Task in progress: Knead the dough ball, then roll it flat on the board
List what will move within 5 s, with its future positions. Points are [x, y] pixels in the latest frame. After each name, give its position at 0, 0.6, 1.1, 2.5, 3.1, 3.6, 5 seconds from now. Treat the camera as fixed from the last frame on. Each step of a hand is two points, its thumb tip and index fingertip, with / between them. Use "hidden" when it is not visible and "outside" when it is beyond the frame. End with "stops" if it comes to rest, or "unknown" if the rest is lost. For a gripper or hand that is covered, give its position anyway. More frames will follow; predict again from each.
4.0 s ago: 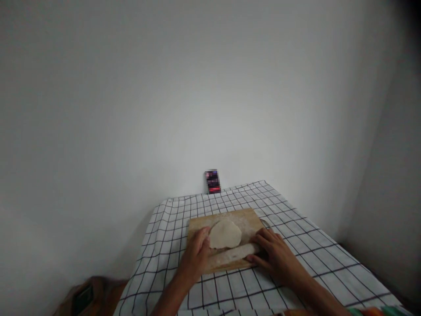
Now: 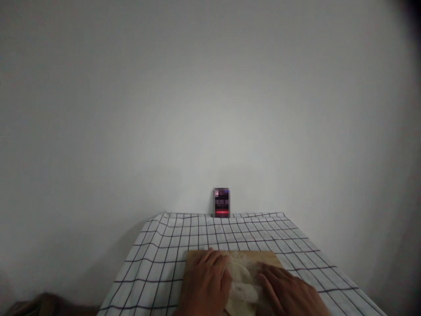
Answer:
wooden rolling pin: [243, 292] [241, 281] [245, 300] [246, 298] [246, 300] [240, 280] [242, 283]
left hand: [225, 271]/[232, 259] [225, 261]/[226, 250] [229, 281]/[230, 259] [230, 282]/[230, 264] [228, 285]/[229, 264] [226, 263]/[228, 263] [228, 259]/[226, 249]
right hand: [264, 284]/[256, 279] [253, 258]/[251, 265] [263, 291]/[255, 282] [261, 283]/[255, 278] [260, 289]/[254, 279] [250, 254]/[253, 264] unknown

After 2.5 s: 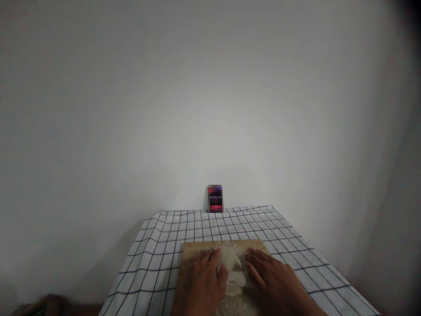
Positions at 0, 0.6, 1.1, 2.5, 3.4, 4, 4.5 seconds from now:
wooden rolling pin: [234, 279] [234, 281] [230, 266] [231, 268] [232, 271] [236, 297] [231, 269]
left hand: [220, 267]/[222, 252] [219, 269]/[220, 253] [217, 252]/[220, 252] [219, 248]/[218, 240] [220, 249]/[218, 239] [222, 285]/[223, 260] [219, 248]/[217, 238]
right hand: [247, 266]/[243, 263] [246, 272]/[243, 264] [239, 243]/[242, 252] unknown

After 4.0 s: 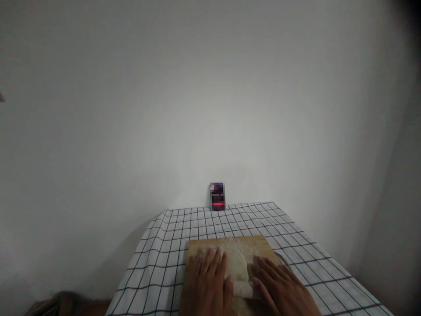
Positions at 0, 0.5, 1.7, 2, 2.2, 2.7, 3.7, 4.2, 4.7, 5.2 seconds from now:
wooden rolling pin: [241, 290] [236, 264] [235, 258] [232, 254] [234, 257] [239, 267] [241, 271] [237, 261] [235, 255] [239, 267]
left hand: [228, 279]/[228, 256] [223, 244]/[221, 235] unknown
right hand: [256, 285]/[249, 270] [243, 238]/[242, 244] [238, 228]/[240, 237] unknown

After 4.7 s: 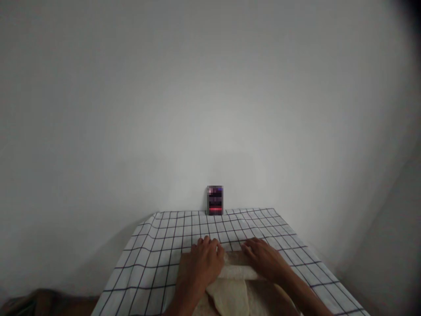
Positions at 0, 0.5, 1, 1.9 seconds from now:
wooden rolling pin: [233, 273] [238, 292] [236, 288] [236, 283]
left hand: [218, 249]/[219, 250] [221, 276]/[223, 255] [222, 271]/[222, 254] [220, 267]/[222, 248]
right hand: [244, 247]/[243, 253] [255, 275]/[248, 269] [253, 267]/[248, 263] [254, 271]/[249, 262]

